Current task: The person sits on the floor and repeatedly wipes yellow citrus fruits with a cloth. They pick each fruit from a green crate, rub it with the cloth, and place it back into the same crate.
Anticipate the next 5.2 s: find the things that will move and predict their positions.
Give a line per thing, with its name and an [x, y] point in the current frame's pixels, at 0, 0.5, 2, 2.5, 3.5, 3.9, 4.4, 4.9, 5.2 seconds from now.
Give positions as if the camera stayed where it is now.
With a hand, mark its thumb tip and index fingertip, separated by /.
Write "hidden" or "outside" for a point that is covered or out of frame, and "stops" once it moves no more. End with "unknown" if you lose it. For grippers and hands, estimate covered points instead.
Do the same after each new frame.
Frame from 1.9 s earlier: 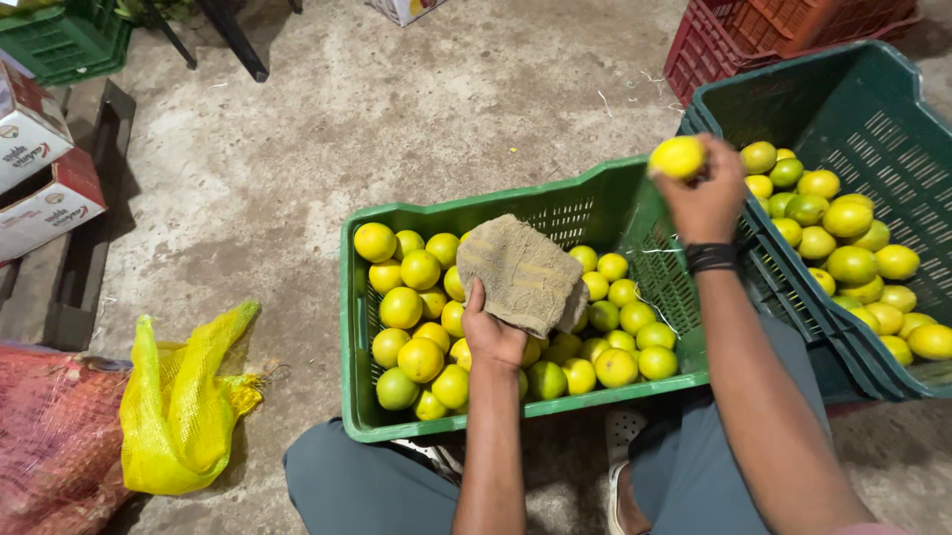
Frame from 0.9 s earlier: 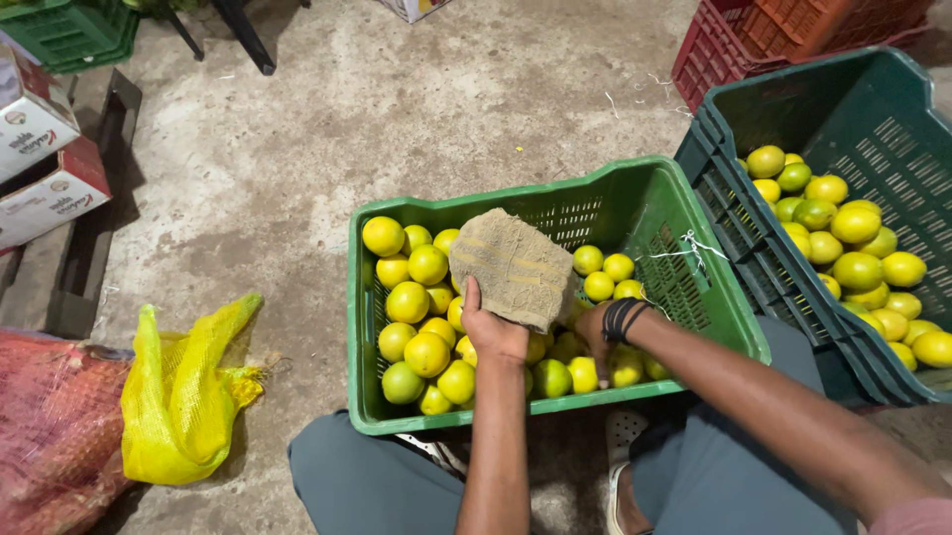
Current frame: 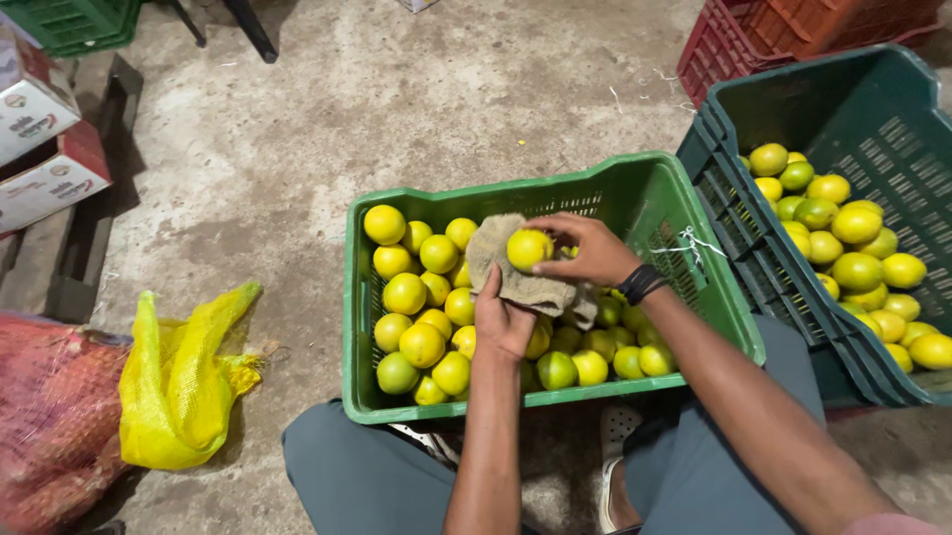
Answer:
beige wiping cloth: [518, 275] [518, 274] [512, 276] [510, 273] [531, 283] [532, 286] [534, 292] stops
yellow-green citrus fruit: [530, 250] [529, 250] [528, 247] [528, 246] [540, 245] [539, 270] [533, 263] [533, 266] [532, 286]
left hand: [492, 265]/[513, 245] [487, 267]/[508, 245] [482, 267]/[502, 246] [482, 267]/[500, 247] [504, 267]/[530, 254] [498, 268]/[524, 254] [500, 270]/[528, 258] stops
right hand: [541, 270]/[531, 229] [539, 276]/[534, 226] [525, 273]/[531, 223] [523, 272]/[521, 221] [537, 272]/[539, 221] [547, 287]/[526, 242] [542, 285]/[526, 237] [540, 290]/[530, 239] [544, 300]/[523, 263]

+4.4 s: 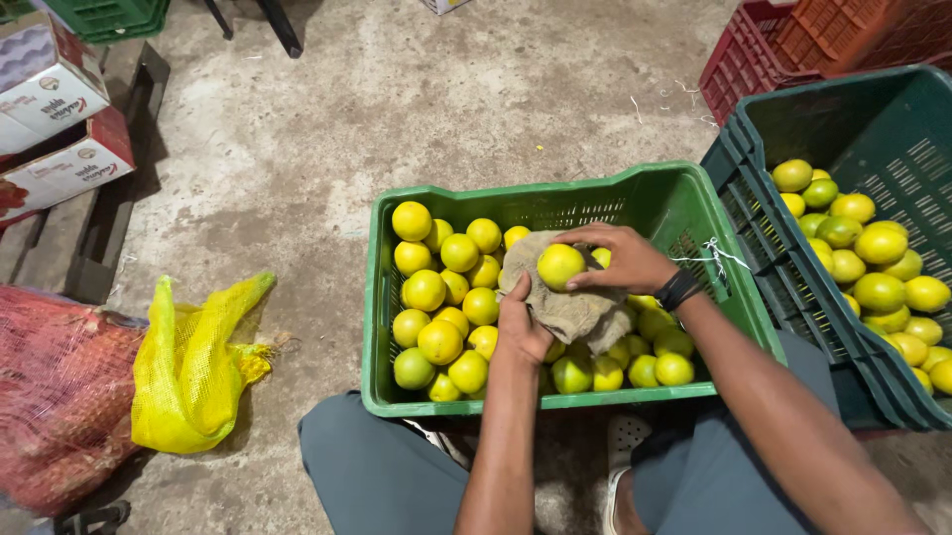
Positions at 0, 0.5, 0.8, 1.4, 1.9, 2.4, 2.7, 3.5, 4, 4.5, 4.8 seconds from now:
beige wiping cloth: [558, 296] [557, 296] [554, 298] [557, 289] [559, 290] [556, 286] [557, 300] [544, 277] [539, 276] [533, 270] [540, 272]
yellow-green citrus fruit: [561, 266] [561, 270] [560, 290] [562, 264] [564, 253] [563, 251] [556, 285] [560, 255] [558, 263] [553, 262] [562, 240]
left hand: [525, 273]/[553, 262] [524, 272]/[553, 262] [526, 272]/[557, 263] [524, 270]/[556, 258] [524, 271]/[554, 257] [521, 268]/[551, 253] [521, 272]/[554, 260] [515, 266]/[540, 247] [511, 267]/[533, 247] stops
right hand: [569, 289]/[556, 240] [567, 294]/[559, 243] [572, 303]/[551, 265] [570, 293]/[559, 237] [565, 285]/[562, 229] [557, 284]/[560, 229] [564, 310]/[548, 261] [564, 283]/[555, 226] [566, 289]/[551, 238] [568, 284]/[549, 232] [561, 275]/[558, 218]

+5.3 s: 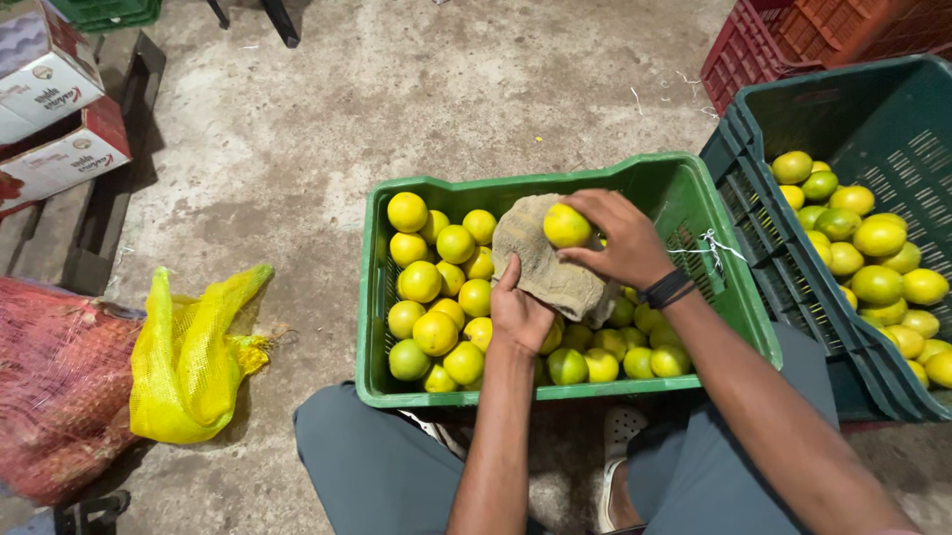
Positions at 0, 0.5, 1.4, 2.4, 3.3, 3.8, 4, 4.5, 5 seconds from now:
beige wiping cloth: [547, 262] [544, 273] [548, 271] [541, 272] [547, 273] [547, 294] [552, 284] stops
yellow-green citrus fruit: [567, 224] [561, 259] [565, 240] [558, 248] [557, 239] [550, 267] [558, 232] [562, 245] [565, 226]
right hand: [561, 261]/[564, 205] [555, 277]/[548, 231] [559, 268]/[562, 216] [554, 280]/[550, 219] [553, 264]/[549, 217] [558, 295]/[535, 242] [554, 264]/[555, 207] [553, 275]/[564, 220] [559, 261]/[561, 207]

